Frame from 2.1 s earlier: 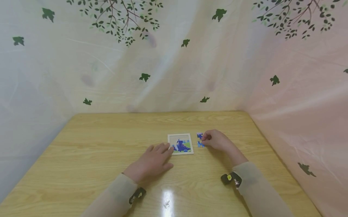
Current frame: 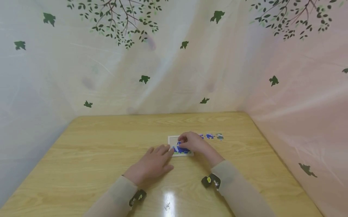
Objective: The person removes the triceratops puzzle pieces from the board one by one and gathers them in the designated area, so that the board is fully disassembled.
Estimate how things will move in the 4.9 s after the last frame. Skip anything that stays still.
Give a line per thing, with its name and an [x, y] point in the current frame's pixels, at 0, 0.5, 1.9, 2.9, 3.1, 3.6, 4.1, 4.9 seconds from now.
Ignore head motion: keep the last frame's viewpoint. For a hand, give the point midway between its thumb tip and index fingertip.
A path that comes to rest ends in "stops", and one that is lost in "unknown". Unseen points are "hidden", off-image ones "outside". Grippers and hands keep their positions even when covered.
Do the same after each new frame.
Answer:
dark blue cross-shaped puzzle piece: [180, 145] [180, 144] [181, 143] [189, 140] [195, 140] [208, 141] [210, 144] [210, 145]
right hand: [178, 143] [179, 143] [180, 141] [189, 134] [194, 134] [207, 135] [211, 139] [211, 141]

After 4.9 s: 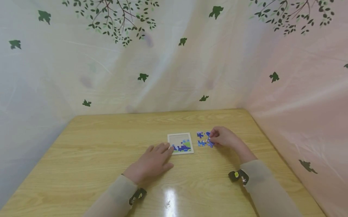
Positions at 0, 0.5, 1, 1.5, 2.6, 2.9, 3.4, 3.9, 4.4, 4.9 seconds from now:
light blue and green puzzle piece: [186, 142] [186, 142] [186, 142] [186, 142] [184, 142] [184, 142] [185, 142] [186, 141] [185, 140] [198, 133]
right hand: [211, 139] [211, 140] [211, 141] [210, 137] [185, 142] [185, 142] [185, 142] [185, 142] [185, 140] [197, 133]

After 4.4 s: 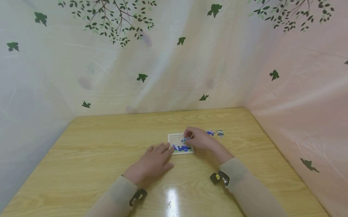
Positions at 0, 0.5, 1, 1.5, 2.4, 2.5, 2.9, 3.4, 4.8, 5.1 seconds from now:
light blue and green puzzle piece: [185, 140] [198, 133] [213, 134] [220, 138] [220, 141] [220, 141] [220, 142] hidden [221, 142] [221, 142]
right hand: [186, 140] [198, 132] [213, 133] [220, 137] [221, 140] [221, 140] [220, 139] [195, 136] [175, 148] [175, 148]

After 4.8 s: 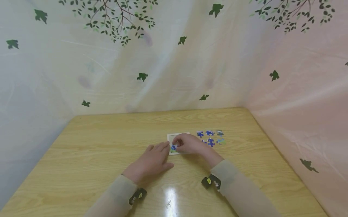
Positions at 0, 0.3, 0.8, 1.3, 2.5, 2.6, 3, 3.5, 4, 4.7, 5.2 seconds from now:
blue and green corner puzzle piece: [173, 148] [173, 148] [173, 148] [174, 145] [202, 150] [202, 150] [203, 151] stops
right hand: [175, 148] [175, 148] [175, 146] [176, 141] [203, 147] [203, 148] [204, 148] [204, 149] [194, 143] [180, 147] [180, 149]

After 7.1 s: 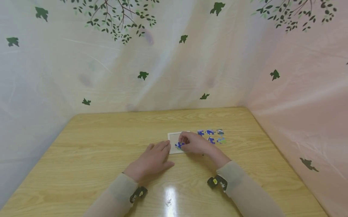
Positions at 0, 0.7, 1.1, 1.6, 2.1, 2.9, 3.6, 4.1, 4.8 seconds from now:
dark blue edge puzzle piece: [179, 145] [182, 140] [192, 138] [204, 137] [212, 142] [214, 150] stops
right hand: [181, 146] [183, 142] [194, 139] [206, 137] [214, 142] [216, 148] [216, 150] [216, 150] [215, 145]

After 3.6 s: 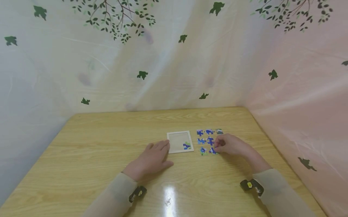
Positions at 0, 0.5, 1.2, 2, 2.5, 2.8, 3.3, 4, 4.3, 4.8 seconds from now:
right hand: [215, 150] [215, 150] [215, 145] [194, 139] [187, 143] [187, 145] [187, 146] [188, 146] [187, 144] [193, 138]

